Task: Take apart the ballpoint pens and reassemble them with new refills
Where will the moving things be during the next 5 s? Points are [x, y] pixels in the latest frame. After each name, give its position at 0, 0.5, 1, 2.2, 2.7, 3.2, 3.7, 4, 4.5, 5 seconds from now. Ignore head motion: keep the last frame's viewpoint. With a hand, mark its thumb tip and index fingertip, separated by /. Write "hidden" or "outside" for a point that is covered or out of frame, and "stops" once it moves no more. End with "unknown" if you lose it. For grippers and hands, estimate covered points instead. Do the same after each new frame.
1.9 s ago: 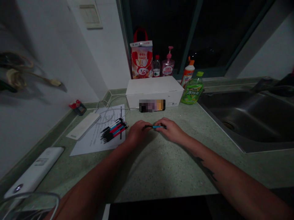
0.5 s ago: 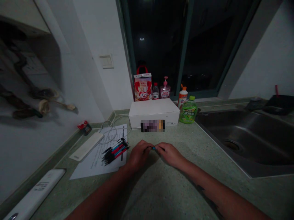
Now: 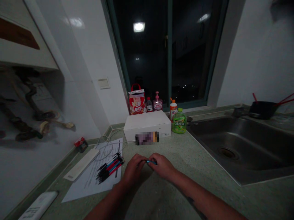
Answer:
black pen grip section: [146, 161] [144, 162] [145, 162] [144, 163] [143, 165] [141, 163] [139, 161] [139, 161] [140, 162] [143, 164]
left hand: [145, 161]/[148, 161] [144, 161]/[148, 161] [144, 160]/[147, 161] [146, 164]/[147, 163] [144, 165]/[147, 163] [143, 163]/[144, 163] [140, 161]/[141, 160] [140, 161]/[141, 161] [141, 161]/[142, 161] [145, 165]/[147, 163]
right hand: [149, 163]/[149, 162] [149, 162]/[148, 163] [149, 162]/[149, 164] [150, 165]/[149, 163] [152, 164]/[150, 163] [153, 161]/[150, 160] [156, 162]/[151, 162] [161, 159]/[154, 161] [154, 161]/[152, 158] [154, 162]/[154, 163]

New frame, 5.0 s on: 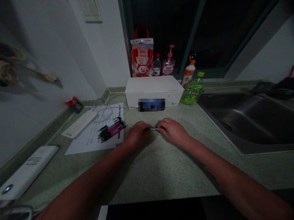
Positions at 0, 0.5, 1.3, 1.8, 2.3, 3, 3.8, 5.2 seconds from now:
black pen grip section: [147, 130] [146, 129] [146, 128] [149, 130] [153, 127] [155, 128] [158, 129] [157, 130]
right hand: [159, 129]/[158, 130] [165, 127]/[164, 128] [163, 132]/[163, 130] [157, 131]/[156, 131] [158, 126]/[158, 131] [156, 129]/[156, 129] [156, 130]/[154, 129] [158, 133]/[159, 131]

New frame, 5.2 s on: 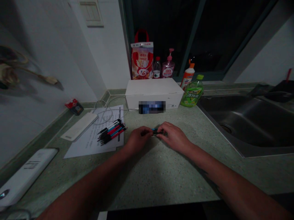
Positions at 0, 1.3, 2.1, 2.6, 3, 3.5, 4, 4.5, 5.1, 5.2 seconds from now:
black pen grip section: [157, 133] [157, 131] [160, 133] [159, 142] stops
left hand: [152, 134]/[152, 133] [151, 132]/[152, 132] [151, 133]/[153, 133] [153, 140]/[154, 140] [148, 133]/[150, 135] [149, 135]/[150, 137] [153, 133]/[155, 134] [151, 131]/[152, 133] [148, 128]/[149, 129] [149, 128]/[150, 129]
right hand: [158, 136]/[159, 133] [157, 133]/[157, 132] [157, 135]/[157, 133] [162, 136]/[160, 136] [164, 136]/[162, 137] [163, 135]/[162, 137] [161, 128]/[158, 123] [161, 128]/[162, 128] [159, 131]/[159, 129] [159, 131]/[157, 129]

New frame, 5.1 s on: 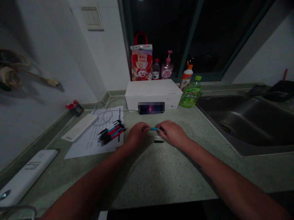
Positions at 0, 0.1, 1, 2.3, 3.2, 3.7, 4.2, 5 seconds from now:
blue ballpoint pen barrel: [157, 129] [157, 129] [165, 123] [163, 125] [161, 128] [160, 129] stops
black pen grip section: [158, 142] [158, 142] [158, 142] [148, 127] [149, 129] stops
thin white pen refill: [157, 136] [157, 136] [153, 123] [158, 123] [155, 128] hidden hidden hidden
right hand: [159, 131]/[158, 130] [158, 132]/[156, 130] [167, 124]/[161, 121] [166, 126]/[158, 123] [165, 130]/[155, 128] [158, 132]/[156, 130] stops

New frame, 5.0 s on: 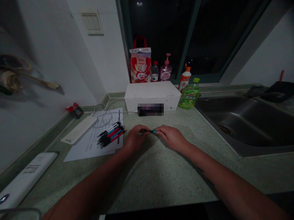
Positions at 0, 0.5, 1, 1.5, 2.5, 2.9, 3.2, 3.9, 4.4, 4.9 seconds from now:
blue ballpoint pen barrel: [157, 132] [156, 133] [156, 132] [157, 132] [157, 132] [156, 133] [159, 128] [161, 130] [162, 129] [171, 115]
black pen grip section: [149, 131] [149, 133] [149, 131] [149, 131] [150, 132] [149, 133] [150, 130] [156, 137] [156, 138] [173, 127]
left hand: [147, 131]/[148, 131] [149, 134]/[150, 135] [149, 132]/[149, 132] [148, 131]/[148, 131] [148, 132]/[149, 132] [149, 134]/[150, 134] [148, 132]/[148, 132] [155, 143]/[155, 141] [155, 143]/[155, 141] [149, 136]/[150, 131]
right hand: [157, 132]/[154, 133] [156, 134]/[153, 135] [156, 133]/[154, 134] [157, 132]/[154, 133] [157, 133]/[154, 134] [157, 134]/[153, 135] [159, 127]/[159, 126] [159, 123]/[159, 116] [159, 125]/[161, 114] [168, 121]/[170, 116]

